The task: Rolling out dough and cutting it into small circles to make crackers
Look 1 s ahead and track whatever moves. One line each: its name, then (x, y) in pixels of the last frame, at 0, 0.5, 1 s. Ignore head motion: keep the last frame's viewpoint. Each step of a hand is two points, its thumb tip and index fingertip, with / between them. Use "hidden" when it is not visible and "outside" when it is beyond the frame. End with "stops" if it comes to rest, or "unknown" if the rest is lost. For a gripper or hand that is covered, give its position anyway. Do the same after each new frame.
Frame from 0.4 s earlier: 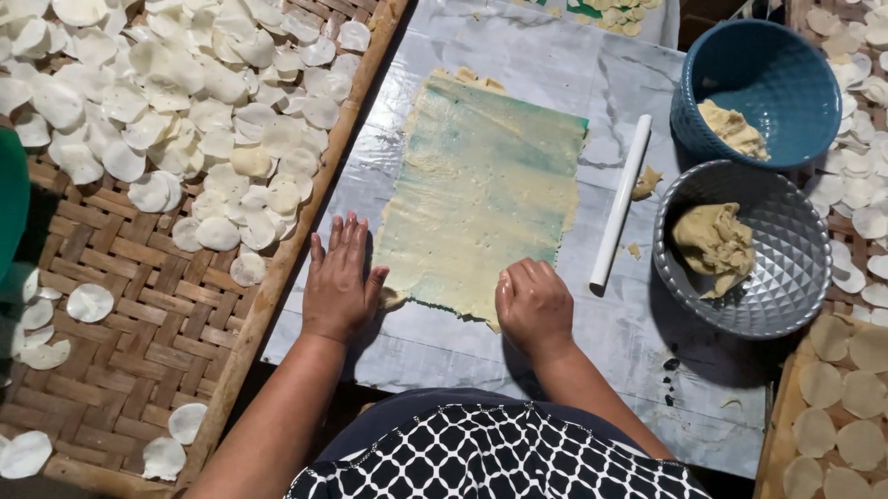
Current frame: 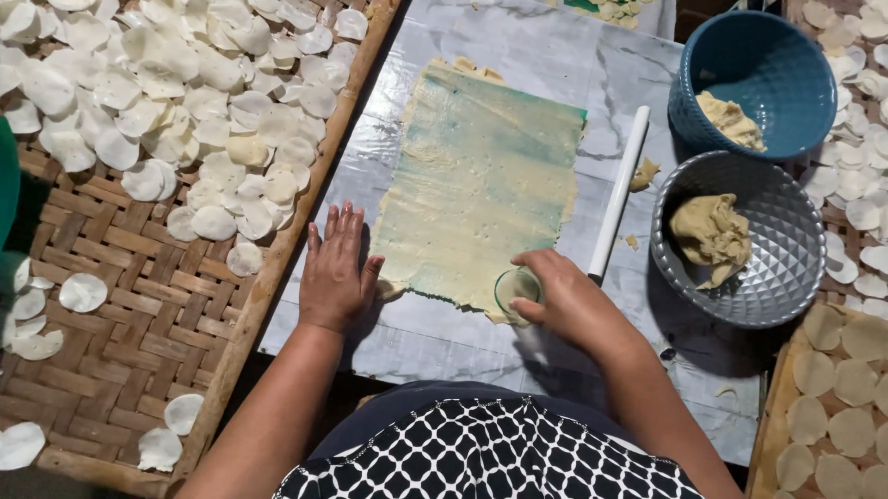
small clear glass cup (round dough cutter): (520, 290) (533, 251) (519, 255)
right hand: (519, 308)/(518, 263) (526, 261)/(531, 218) (519, 221)/(526, 238)

